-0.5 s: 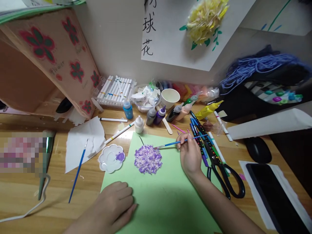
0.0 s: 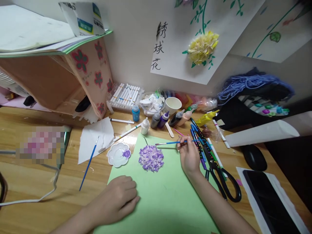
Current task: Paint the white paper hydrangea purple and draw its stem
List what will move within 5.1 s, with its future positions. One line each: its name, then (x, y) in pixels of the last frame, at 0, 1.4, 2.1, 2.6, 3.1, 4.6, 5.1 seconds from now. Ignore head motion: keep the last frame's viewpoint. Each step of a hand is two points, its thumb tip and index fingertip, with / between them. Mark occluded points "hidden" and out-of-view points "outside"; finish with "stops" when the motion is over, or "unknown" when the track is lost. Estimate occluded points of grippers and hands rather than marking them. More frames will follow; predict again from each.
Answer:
blue paintbrush: (175, 142) (174, 152) (170, 141) (173, 142) (172, 144) (171, 149) (169, 148)
right hand: (189, 137)/(182, 143) (181, 152)/(171, 155) (181, 138)/(173, 141) (179, 137)/(173, 143) (181, 138)/(175, 143) (181, 140)/(175, 146) (175, 143)/(171, 145)

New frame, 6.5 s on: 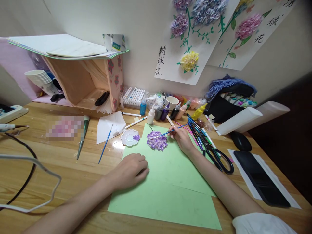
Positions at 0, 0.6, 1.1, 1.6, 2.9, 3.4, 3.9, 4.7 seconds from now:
blue paintbrush: (170, 131) (173, 131) (173, 133) (175, 131) (176, 129) (176, 130) (175, 131) (174, 135)
right hand: (173, 126)/(170, 132) (180, 123)/(176, 130) (180, 122)/(175, 130) (186, 123)/(178, 131) (189, 121)/(180, 127) (190, 121)/(180, 128) (189, 121)/(182, 128) (183, 125)/(180, 131)

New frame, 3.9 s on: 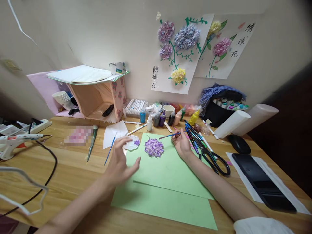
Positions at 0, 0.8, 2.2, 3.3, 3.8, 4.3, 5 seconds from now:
blue paintbrush: (171, 135) (170, 139) (170, 140) (113, 148) stops
white flower-shaped paint palette: (133, 143) (132, 143) (117, 133) (105, 134) stops
green sheet with purple paper hydrangea: (168, 162) (168, 162) (168, 162) (168, 162) (168, 162) (171, 172) (156, 158)
right hand: (182, 126)/(177, 133) (177, 129)/(176, 135) (177, 131)/(176, 137) (133, 158)/(123, 153) (195, 159)/(190, 153) (194, 150)/(192, 150) (200, 151)/(201, 151)

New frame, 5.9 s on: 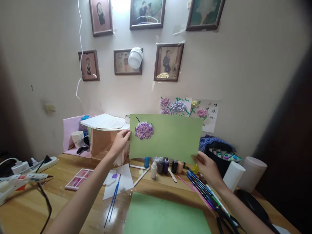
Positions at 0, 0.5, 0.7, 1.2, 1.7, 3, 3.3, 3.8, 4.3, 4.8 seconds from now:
green sheet with purple paper hydrangea: (165, 137) (169, 155) (169, 165) (175, 214) (174, 220) (169, 217) (168, 218) (171, 218) stops
white marker with bright green band: (217, 199) (217, 199) (217, 199) (217, 199) (217, 199) (217, 199) (218, 198) (219, 198) (214, 192) (216, 197)
left hand: (133, 131)/(134, 133) (138, 138)/(138, 140) (139, 145)/(140, 146) (138, 194)/(137, 198) (141, 190)/(138, 185) (139, 200)/(137, 193) (137, 199)/(137, 194) (138, 198)/(136, 194) (136, 197)/(138, 196) (125, 189)/(130, 191)
right hand: (190, 154)/(190, 158) (196, 180)/(193, 177) (201, 193)/(195, 189) (217, 225)/(207, 220) outside (234, 226)/(235, 224) (231, 218)/(231, 218) (229, 204)/(226, 203) (213, 180)/(214, 181) (141, 174)/(140, 174)

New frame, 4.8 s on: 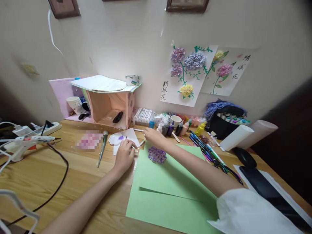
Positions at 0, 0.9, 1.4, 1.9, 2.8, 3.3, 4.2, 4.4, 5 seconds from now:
white brush marker with dark green tip: (140, 131) (149, 137) (173, 151) (192, 182) (190, 161) (182, 171) (186, 154) (176, 145) (166, 141)
white marker cap: hidden hidden (164, 156) hidden hidden (148, 167) stops
left hand: (131, 148)/(136, 149) (140, 147)/(140, 143) (163, 160)/(159, 168) unknown
right hand: (146, 136)/(145, 136) (156, 137)/(156, 136) (175, 149)/(176, 152) (177, 186)/(170, 192) (183, 159)/(180, 161) (175, 170)/(173, 170) (179, 150)/(177, 150) (172, 143)/(171, 144) (162, 141)/(159, 142)

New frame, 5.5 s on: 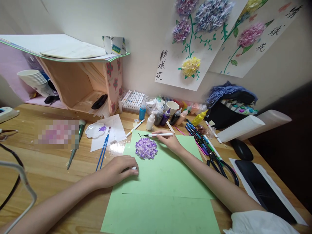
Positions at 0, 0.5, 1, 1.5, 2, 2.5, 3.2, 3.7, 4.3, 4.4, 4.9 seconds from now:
green sheet with purple paper hydrangea: (165, 164) (165, 164) (165, 164) (159, 176) (154, 179) stops
white brush marker with dark green tip: (159, 135) (173, 140) (189, 148) (191, 157) (155, 137) (153, 139) (156, 139) (154, 139) (155, 139) stops
white marker cap: (134, 168) (134, 168) (134, 167) (137, 180) stops
left hand: (139, 171)/(135, 175) (139, 170)/(134, 175) (138, 170)/(133, 174) (140, 184)/(142, 186) (140, 186)/(147, 182) stops
right hand: (155, 135)/(152, 134) (169, 139)/(166, 140) (185, 148)/(182, 148) (188, 154)/(186, 157) (149, 137)/(149, 137) (147, 138)/(148, 139) (149, 139)/(150, 140) stops

